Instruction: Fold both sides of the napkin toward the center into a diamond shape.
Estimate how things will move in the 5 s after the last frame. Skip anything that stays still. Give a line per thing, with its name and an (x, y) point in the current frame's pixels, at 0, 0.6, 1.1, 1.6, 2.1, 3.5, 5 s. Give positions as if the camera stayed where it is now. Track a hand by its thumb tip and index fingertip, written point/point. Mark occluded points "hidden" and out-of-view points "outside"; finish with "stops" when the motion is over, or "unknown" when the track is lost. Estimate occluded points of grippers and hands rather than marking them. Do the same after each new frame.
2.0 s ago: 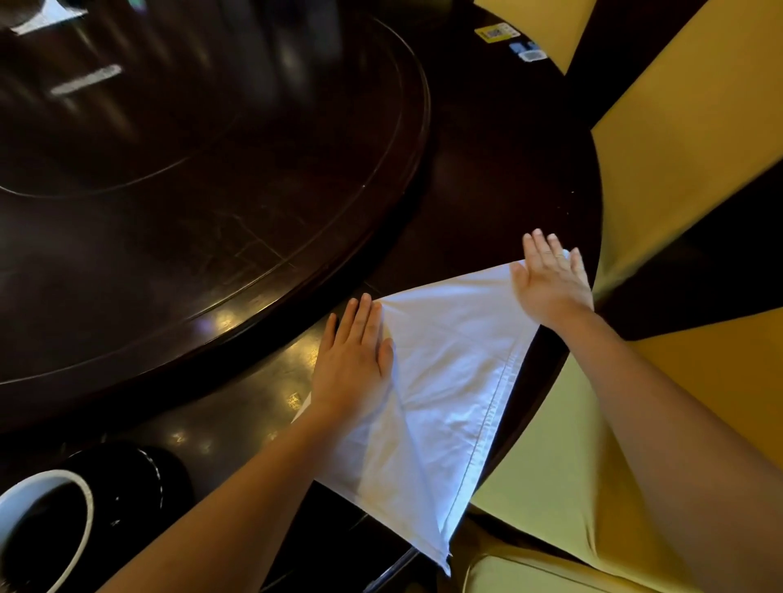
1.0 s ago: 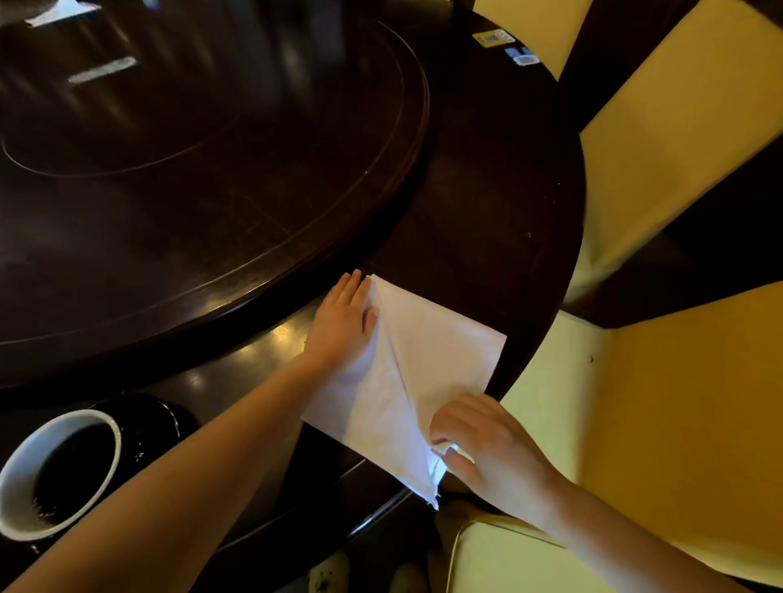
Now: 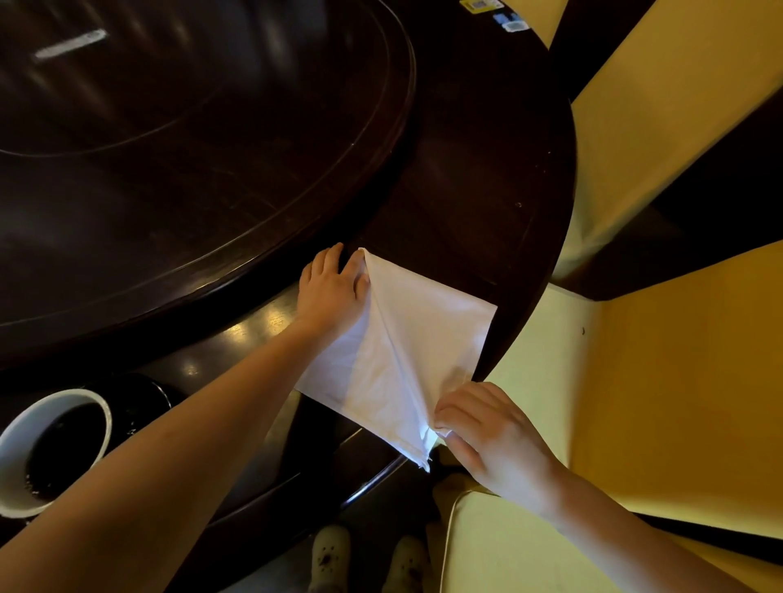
white cloth napkin: (396, 351) (397, 352) (388, 346) (390, 347) (397, 351) (381, 341) (388, 346)
left hand: (362, 274)/(356, 246) (363, 241)/(360, 245) (357, 235)/(360, 237) (366, 241)/(358, 237) (382, 264)/(374, 243) (425, 410)/(413, 357) (295, 346)/(296, 334)
right hand: (454, 422)/(442, 427) (431, 433)/(432, 426) (441, 330)/(451, 291) (422, 409)/(432, 413) (445, 360)/(439, 370) (383, 234)/(383, 204) (482, 310)/(483, 306)

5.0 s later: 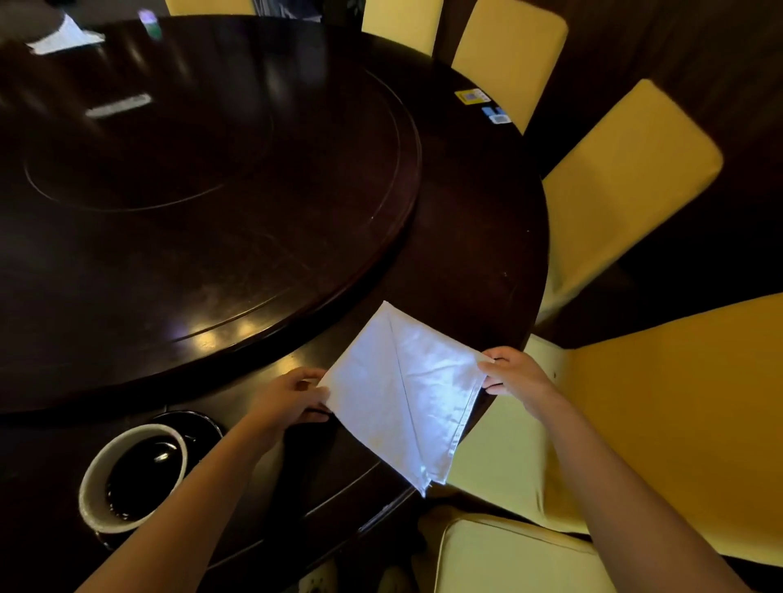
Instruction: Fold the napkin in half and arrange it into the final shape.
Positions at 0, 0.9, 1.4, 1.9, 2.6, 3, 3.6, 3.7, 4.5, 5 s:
white cloth napkin: (404, 391) (421, 305) (426, 320) (406, 393) (401, 392) (401, 391) (406, 392) stops
left hand: (330, 390)/(330, 379) (307, 295)/(319, 265) (293, 291)/(304, 294) (318, 352)/(326, 358) (383, 445)/(389, 424) (392, 436)/(395, 426) (406, 450)/(408, 434) (402, 454)/(409, 433) (401, 453)/(411, 437) (393, 459)/(411, 439)
right hand: (478, 363)/(478, 360) (519, 285)/(516, 269) (533, 271)/(530, 276) (482, 360)/(486, 364) (415, 443)/(417, 432) (415, 428)/(413, 429) (418, 441)/(420, 436) (419, 440)/(420, 433) (418, 453)/(441, 459) (421, 454)/(437, 478)

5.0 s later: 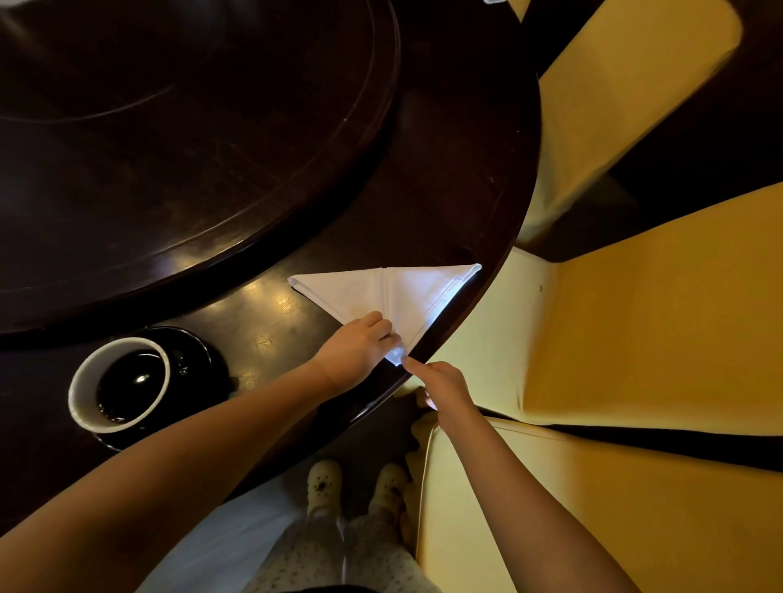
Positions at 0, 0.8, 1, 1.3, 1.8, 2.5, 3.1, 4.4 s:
white cloth napkin: (388, 301) (390, 303) (393, 303) (388, 308) (397, 319) (381, 297) (368, 306) (373, 308)
left hand: (376, 362)/(393, 343) (408, 376)/(401, 361) (405, 372)/(400, 361) (379, 373)/(378, 369) (385, 372)/(379, 372) (377, 372)/(368, 367) (357, 345)/(353, 359) (359, 366)/(359, 334)
right hand: (403, 357)/(418, 377) (441, 337)/(447, 345) (472, 265)/(476, 245) (459, 297)/(465, 300) (474, 359)/(478, 344) (393, 251)/(393, 254) (349, 246)/(350, 239) (336, 249)/(329, 221)

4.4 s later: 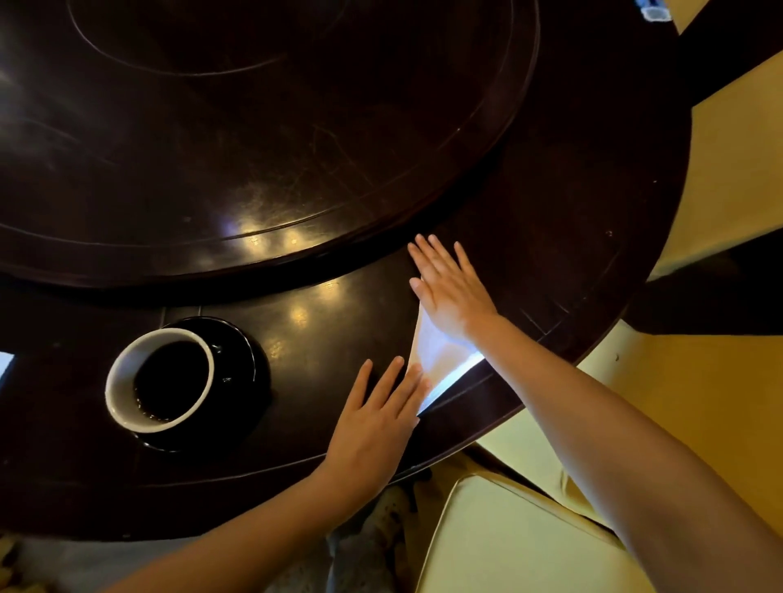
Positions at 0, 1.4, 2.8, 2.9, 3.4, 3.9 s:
white cloth napkin: (440, 355) (449, 332) (301, 340) (290, 336) (302, 353) (311, 357)
left hand: (410, 418)/(417, 380) (448, 434)/(440, 371) (306, 398)/(295, 354) (301, 399)/(287, 358) (304, 432)/(295, 429) (319, 431)/(306, 444)
right hand: (415, 277)/(414, 242) (504, 347)/(484, 311) (314, 325)/(306, 330) (306, 318)/(297, 324) (329, 322)/(327, 326) (345, 303)/(340, 303)

